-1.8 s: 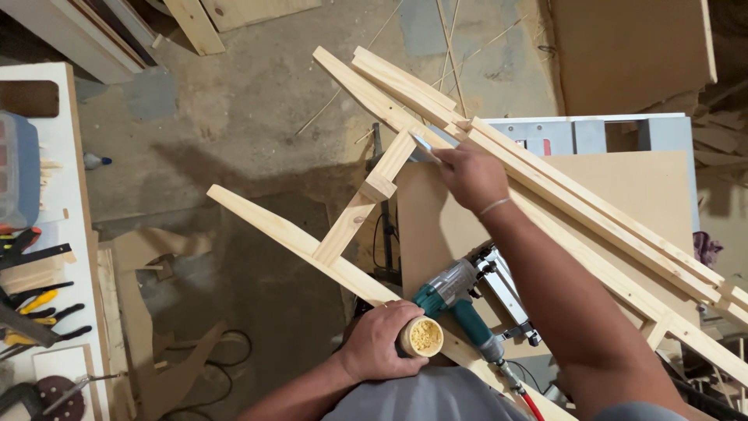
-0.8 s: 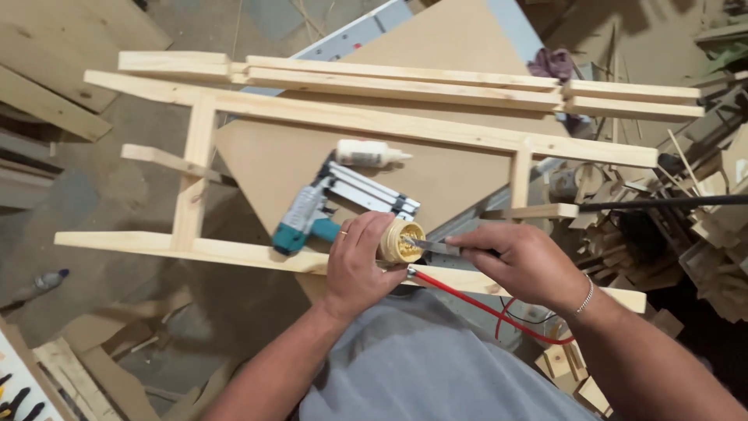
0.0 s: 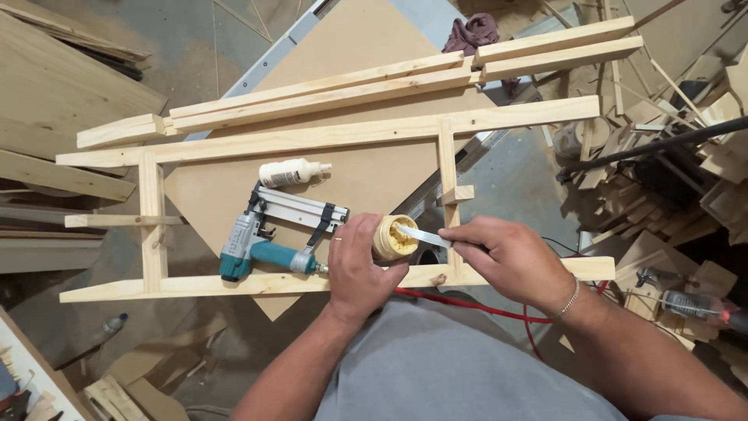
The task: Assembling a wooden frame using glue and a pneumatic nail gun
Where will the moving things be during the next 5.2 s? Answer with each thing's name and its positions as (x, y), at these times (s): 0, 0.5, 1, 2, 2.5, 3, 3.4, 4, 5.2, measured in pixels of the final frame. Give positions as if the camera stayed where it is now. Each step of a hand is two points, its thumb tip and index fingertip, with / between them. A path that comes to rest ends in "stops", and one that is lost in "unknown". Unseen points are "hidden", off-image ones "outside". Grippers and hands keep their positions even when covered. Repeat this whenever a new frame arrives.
small jar of wood filler: (396, 237) (383, 223) (389, 179) stops
knife with green handle: (444, 242) (454, 231) (473, 133) (472, 142) (464, 136) (458, 131) (456, 136) (459, 143) (462, 135)
left hand: (402, 254)/(381, 219) (397, 243)/(370, 207) (395, 201)/(381, 163) (369, 199)/(365, 140) stops
right hand: (458, 244)/(441, 232) (470, 237)/(452, 222) (488, 146)/(478, 134) (484, 156)/(473, 147) (473, 151)/(462, 141) (467, 146)/(458, 139) (471, 146)/(461, 143) (474, 154)/(458, 145) (478, 149)/(464, 136)

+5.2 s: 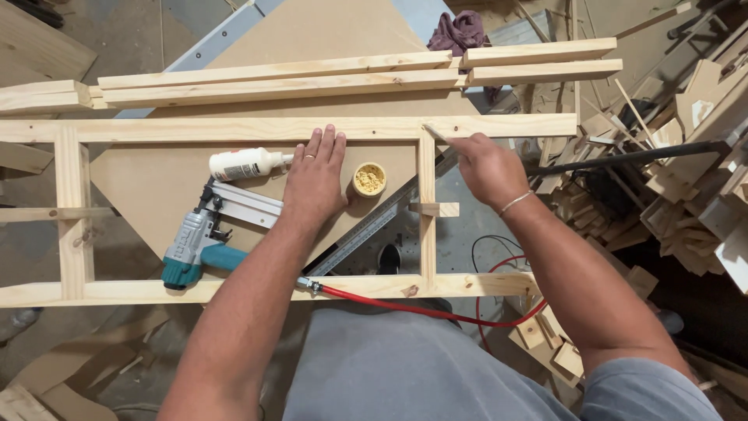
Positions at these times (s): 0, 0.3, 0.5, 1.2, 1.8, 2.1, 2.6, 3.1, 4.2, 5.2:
knife with green handle: (446, 140) (442, 135) (438, 142) (435, 137) (447, 138) (445, 128) (456, 135) (451, 148) (442, 137) (517, 136)
right hand: (461, 157)/(448, 142) (457, 151)/(446, 141) (454, 154)/(440, 148) (456, 145)/(439, 138) (464, 148)/(451, 138) (462, 140)/(449, 130) (475, 150)/(460, 137) (469, 161)/(455, 150) (462, 150)/(445, 140) (524, 143)/(519, 122)

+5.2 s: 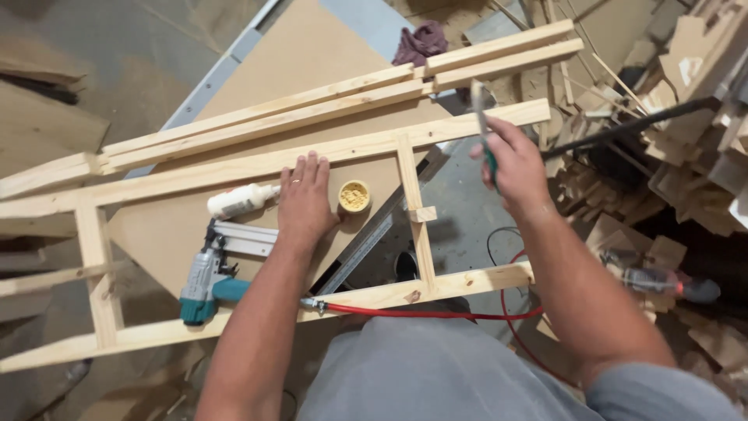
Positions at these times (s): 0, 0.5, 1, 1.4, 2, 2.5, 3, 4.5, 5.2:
knife with green handle: (485, 134) (550, 211) (402, 279) (215, 364) (115, 281) (89, 200) (92, 203) (76, 213) (75, 205)
left hand: (338, 221)/(326, 162) (286, 265)/(286, 276) (133, 362)/(146, 371) (112, 337)/(122, 335) (72, 335)/(74, 333) (70, 282)/(73, 249) (79, 280)/(85, 247) (75, 281)/(84, 250) (73, 281)/(82, 251)
right hand: (493, 140)/(485, 121) (547, 188)/(554, 179) unknown

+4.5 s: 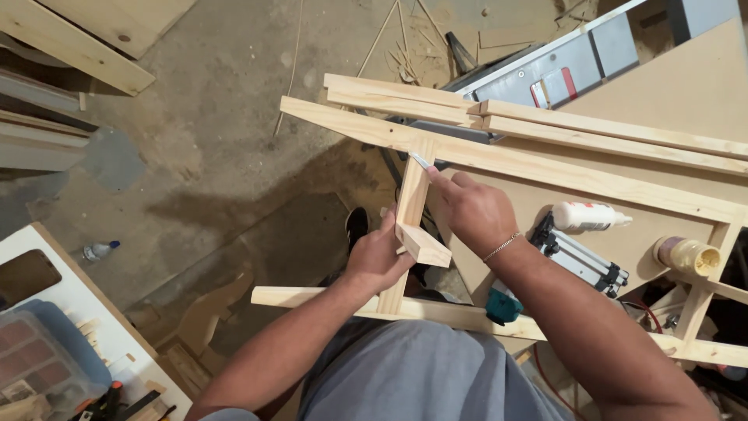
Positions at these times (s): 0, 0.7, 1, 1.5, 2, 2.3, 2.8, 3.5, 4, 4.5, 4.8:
knife with green handle: (429, 168) (448, 164) (447, 148) (450, 147) (461, 149) (447, 149) (451, 161) (461, 168) (450, 163) (460, 177) (443, 175)
right hand: (446, 197)/(431, 176) (464, 184)/(448, 165) (467, 172)/(453, 155) (471, 169)/(454, 158) (484, 167)/(468, 156) (472, 167)/(458, 154) (476, 176)/(458, 161) (484, 186)/(467, 172) (468, 193)/(455, 171) (473, 205)/(462, 182) (456, 204)/(447, 182)

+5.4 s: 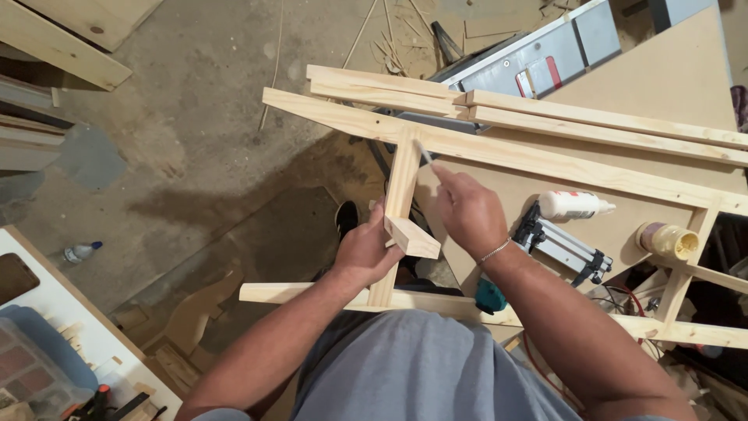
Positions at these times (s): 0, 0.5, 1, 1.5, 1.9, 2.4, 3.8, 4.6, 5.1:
knife with green handle: (431, 163) (416, 157) (420, 163) (411, 163) (430, 147) (438, 151) (462, 165) outside (714, 280)
left hand: (406, 242)/(385, 198) (405, 246)/(385, 200) (405, 245)/(385, 200) (407, 244)/(386, 201) (405, 243)/(385, 201) (405, 245)/(387, 198) (402, 252)/(380, 202) (394, 315)/(392, 327) (452, 330)/(447, 332)
right hand: (440, 191)/(434, 170) (433, 175)/(418, 157) (433, 177)/(420, 158) (429, 182)/(415, 163) (440, 176)/(429, 154) (454, 174)/(443, 155) (466, 191)/(455, 165) outside (721, 294)/(715, 279)

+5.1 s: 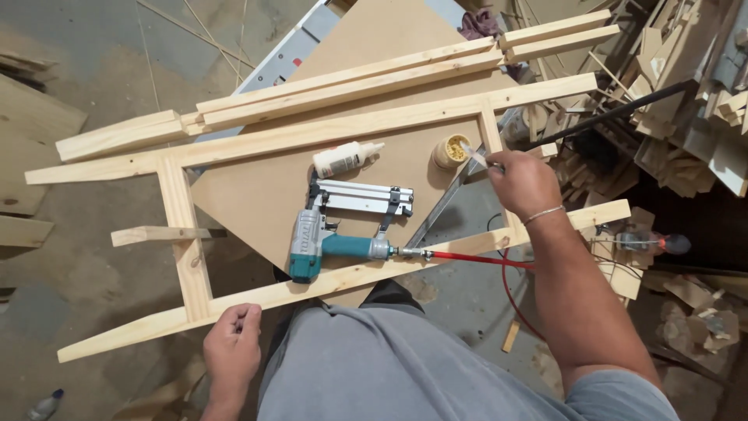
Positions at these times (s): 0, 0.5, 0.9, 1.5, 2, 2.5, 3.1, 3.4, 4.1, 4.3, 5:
knife with green handle: (484, 163) (476, 157) (481, 158) (486, 155) (422, 222) (238, 326) (201, 319) (203, 330) (212, 333) (223, 337) (199, 326)
left hand: (253, 309)/(259, 314) (258, 320)/(260, 323) (259, 325)/(262, 328) (252, 341)/(255, 341) (185, 333)/(200, 337) (191, 317)/(199, 323) (129, 326)/(156, 326) stops
right hand: (492, 172)/(489, 162) (488, 165)/(484, 157) (491, 169)/(485, 163) (494, 166)/(489, 161) (426, 237)/(415, 213) (249, 343)/(236, 322) (219, 337)/(208, 323) (223, 347)/(206, 335) (225, 342)/(212, 326) (236, 344)/(223, 330) (215, 342)/(202, 328)

